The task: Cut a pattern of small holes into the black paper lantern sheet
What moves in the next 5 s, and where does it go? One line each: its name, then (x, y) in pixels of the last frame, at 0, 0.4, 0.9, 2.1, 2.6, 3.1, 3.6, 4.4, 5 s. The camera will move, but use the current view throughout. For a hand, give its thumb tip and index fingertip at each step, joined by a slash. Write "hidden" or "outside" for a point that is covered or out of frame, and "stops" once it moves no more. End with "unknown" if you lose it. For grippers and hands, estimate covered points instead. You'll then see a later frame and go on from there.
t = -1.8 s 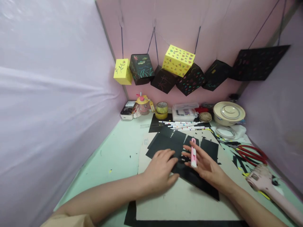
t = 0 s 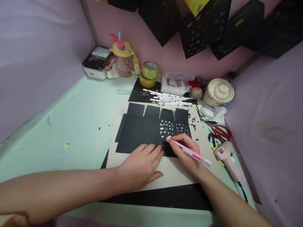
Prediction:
pink pen-style craft knife: (188, 151) (186, 158) (185, 158) (181, 160) (181, 158) (188, 147) stops
black paper lantern sheet with cut holes: (152, 131) (157, 132) (157, 131) (157, 130) (157, 130) (158, 133) (156, 132) stops
left hand: (163, 173)/(162, 153) (162, 173)/(158, 159) (163, 172)/(161, 156) (163, 171)/(160, 157) (163, 171)/(160, 156) (163, 173)/(162, 157) (163, 171)/(165, 157) stops
right hand: (171, 142)/(171, 142) (170, 148)/(170, 149) (169, 148)/(170, 150) (167, 150)/(165, 152) (166, 150)/(165, 152) (171, 144)/(170, 140) (172, 145)/(172, 146) (171, 145)/(173, 148) (171, 145)/(174, 148)

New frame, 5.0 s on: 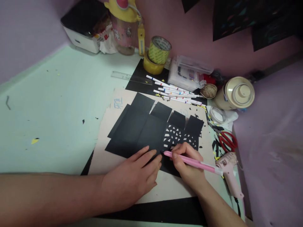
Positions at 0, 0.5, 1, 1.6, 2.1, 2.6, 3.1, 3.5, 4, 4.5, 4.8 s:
pink pen-style craft knife: (192, 163) (191, 164) (192, 163) (191, 163) (191, 163) (193, 162) (202, 156) (189, 173) stops
right hand: (172, 153)/(176, 159) (171, 154)/(174, 158) (172, 154)/(176, 158) (172, 155)/(175, 159) (172, 155)/(175, 159) (175, 153)/(179, 160) (180, 150)/(180, 145) (171, 156)/(171, 159) stops

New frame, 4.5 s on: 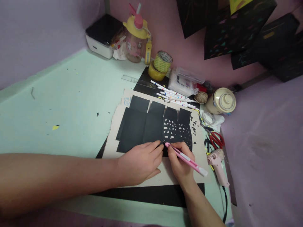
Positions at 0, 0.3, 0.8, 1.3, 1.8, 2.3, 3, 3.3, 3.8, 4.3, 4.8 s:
pink pen-style craft knife: (186, 159) (186, 160) (185, 161) (185, 160) (190, 159) (188, 157) (181, 155) (184, 153) (217, 153) (208, 152) (205, 150)
left hand: (162, 170)/(163, 152) (162, 170)/(163, 153) (162, 170)/(163, 153) (162, 170)/(163, 153) (161, 170)/(163, 153) (162, 169)/(163, 153) (161, 170)/(163, 153) (161, 169)/(162, 153) (161, 168)/(162, 154) (161, 178)/(166, 165) (160, 174)/(164, 151)
right hand: (170, 147)/(170, 150) (171, 147)/(170, 149) (170, 147)/(170, 149) (170, 148)/(169, 149) (174, 147)/(174, 150) (173, 147)/(172, 148) (167, 144)/(169, 135) (172, 141)/(173, 134) (210, 138)/(223, 133) (197, 137)/(198, 131) (202, 138)/(190, 133)

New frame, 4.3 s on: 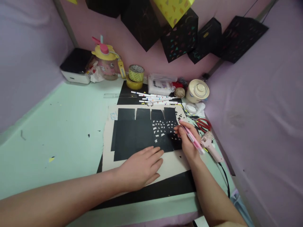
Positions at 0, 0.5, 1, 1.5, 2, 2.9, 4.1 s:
pink pen-style craft knife: (192, 137) (189, 136) (176, 135) (174, 140) (173, 140) (172, 147) (173, 146)
black paper lantern sheet with cut holes: (145, 133) (141, 130) (140, 128) stops
left hand: (160, 174)/(162, 161) (159, 170)/(158, 149) (160, 169)/(157, 146) (160, 167)/(158, 145) stops
right hand: (180, 128)/(180, 123) (183, 128)/(174, 127) (161, 131)/(159, 130) (161, 134)/(162, 137) (160, 135)/(161, 138) (159, 139)/(159, 141) (160, 139)/(160, 140)

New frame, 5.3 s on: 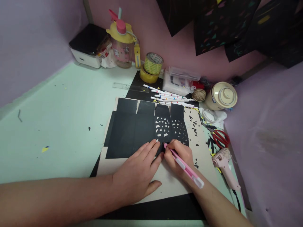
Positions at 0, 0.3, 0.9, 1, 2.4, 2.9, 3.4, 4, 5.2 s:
pink pen-style craft knife: (183, 165) (185, 164) (183, 162) (183, 162) (183, 163) (191, 156) (191, 147) (188, 150) (189, 150)
right hand: (167, 149)/(169, 154) (168, 148)/(168, 153) (167, 146)/(167, 150) (167, 146)/(167, 150) (167, 147)/(168, 152) (175, 142)/(176, 140) (174, 142)/(171, 145) (170, 145)/(170, 148) (171, 144)/(174, 151)

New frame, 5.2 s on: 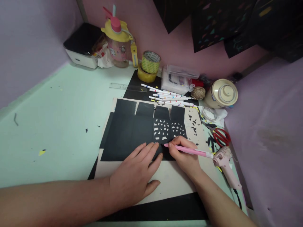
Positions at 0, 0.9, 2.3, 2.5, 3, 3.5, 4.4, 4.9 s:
black paper lantern sheet with cut holes: (144, 131) (145, 131) (145, 130) (145, 130) (145, 130) (144, 130) (139, 133) (137, 134)
right hand: (170, 144)/(173, 151) (169, 143)/(169, 148) (169, 143)/(169, 149) (168, 143)/(170, 149) (169, 143)/(171, 150) (170, 143)/(173, 151) (172, 141)/(171, 138) (169, 144)/(168, 146)

